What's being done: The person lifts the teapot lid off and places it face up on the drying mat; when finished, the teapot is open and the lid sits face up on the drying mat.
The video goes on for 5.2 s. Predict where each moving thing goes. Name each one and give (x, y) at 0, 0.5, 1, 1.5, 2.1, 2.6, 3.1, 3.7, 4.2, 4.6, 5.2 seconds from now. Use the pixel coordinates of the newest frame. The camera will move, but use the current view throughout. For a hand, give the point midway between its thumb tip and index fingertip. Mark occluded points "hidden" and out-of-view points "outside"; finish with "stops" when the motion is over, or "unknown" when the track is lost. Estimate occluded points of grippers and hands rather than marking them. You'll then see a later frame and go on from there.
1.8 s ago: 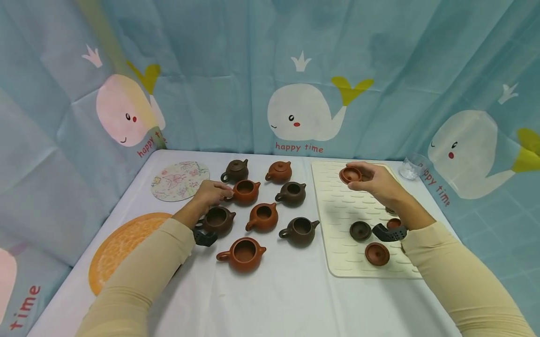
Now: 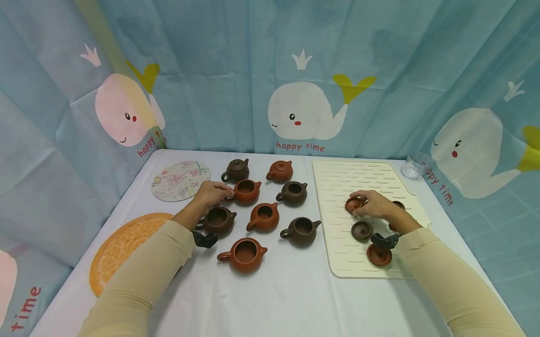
left hand: (226, 192) (226, 192) (225, 180) (242, 170) (253, 164) (260, 165) (263, 165) (265, 173) stops
right hand: (348, 205) (355, 193) (365, 178) (364, 162) (319, 154) (295, 155) (282, 158) (276, 161) (275, 164) (275, 164) (279, 157)

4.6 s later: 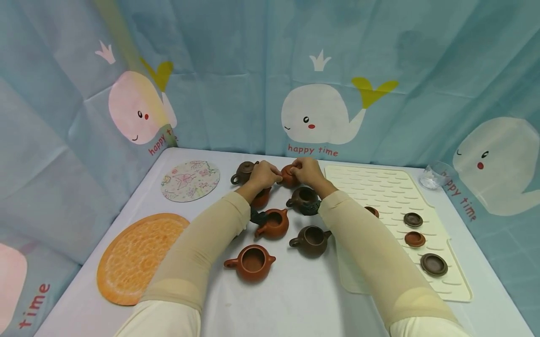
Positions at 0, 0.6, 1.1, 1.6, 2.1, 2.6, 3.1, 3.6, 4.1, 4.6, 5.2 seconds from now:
small red clay teapot lid: (289, 170) (293, 160) (294, 155) (305, 155) (326, 152) (357, 154) (385, 160) (396, 173) (397, 186) (397, 197) (396, 200)
right hand: (287, 168) (292, 161) (293, 151) (302, 147) (318, 150) (348, 155) (377, 160) (390, 171) (389, 186) (390, 197) (390, 199)

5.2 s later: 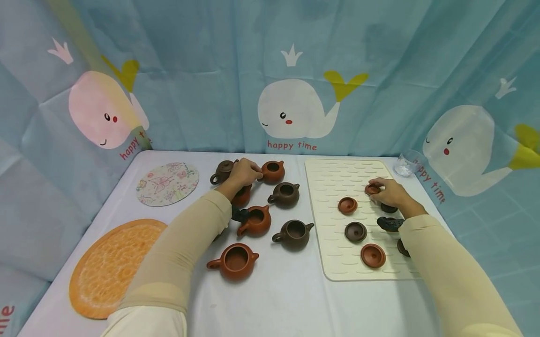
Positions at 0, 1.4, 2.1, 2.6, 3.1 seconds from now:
left hand: (256, 174) (229, 154) (208, 167) (208, 175) (209, 176)
right hand: (367, 189) (363, 158) (329, 144) (292, 135) (258, 139)

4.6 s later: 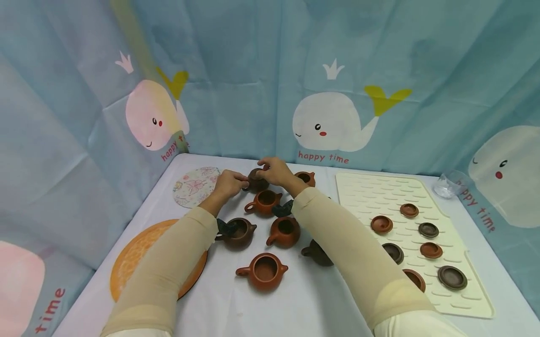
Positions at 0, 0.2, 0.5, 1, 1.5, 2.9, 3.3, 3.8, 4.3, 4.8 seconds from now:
dark brown teapot lid: (257, 174) (257, 175) (257, 174) (256, 172) (256, 167) (291, 158) (307, 158) (344, 159) (368, 164) (379, 175)
right hand: (251, 169) (251, 169) (249, 171) (251, 169) (255, 166) (288, 152) (301, 155) (335, 160) (361, 163) (372, 174)

